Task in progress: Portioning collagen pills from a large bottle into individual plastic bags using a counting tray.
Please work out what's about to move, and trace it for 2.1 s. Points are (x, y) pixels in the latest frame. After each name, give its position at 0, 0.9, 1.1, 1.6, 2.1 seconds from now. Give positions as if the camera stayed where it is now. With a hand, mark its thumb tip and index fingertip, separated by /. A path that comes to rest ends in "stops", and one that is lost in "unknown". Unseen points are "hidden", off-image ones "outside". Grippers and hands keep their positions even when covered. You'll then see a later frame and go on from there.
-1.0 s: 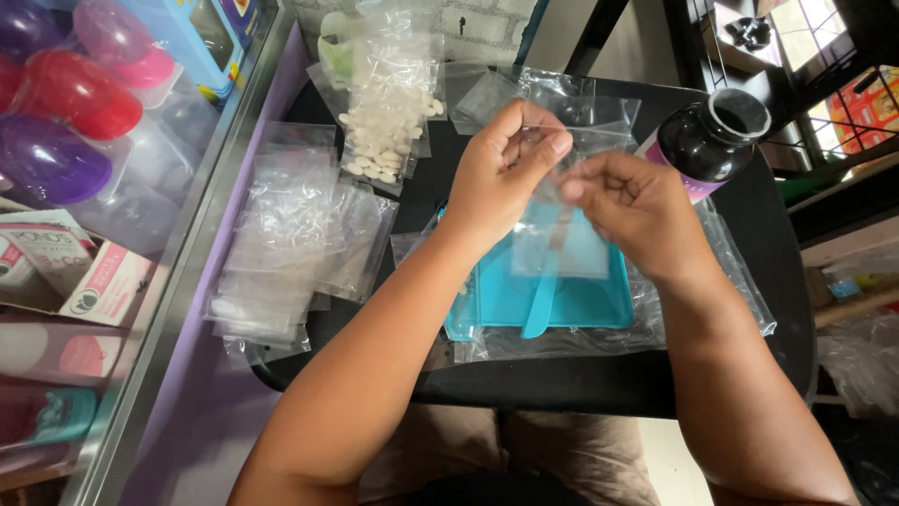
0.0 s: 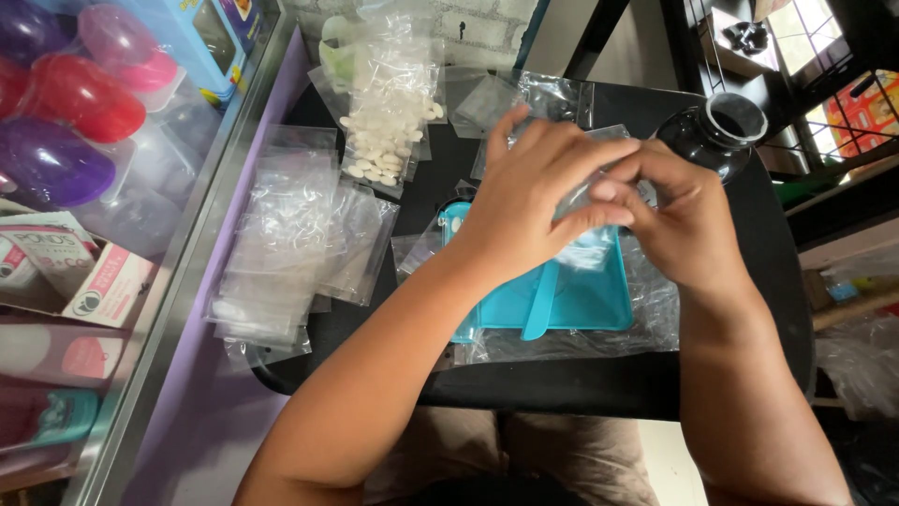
small clear plastic zip bag: (586, 214) (623, 182) (612, 211) (596, 149) (623, 164)
left hand: (623, 214)/(631, 148) (605, 176)/(575, 176) (620, 216)/(599, 187) (573, 141)/(566, 145) (597, 166)/(595, 117)
right hand: (601, 188)/(608, 192) (674, 141)/(671, 163) (648, 165)/(652, 195) (639, 171)/(638, 162) (656, 150)/(637, 174)

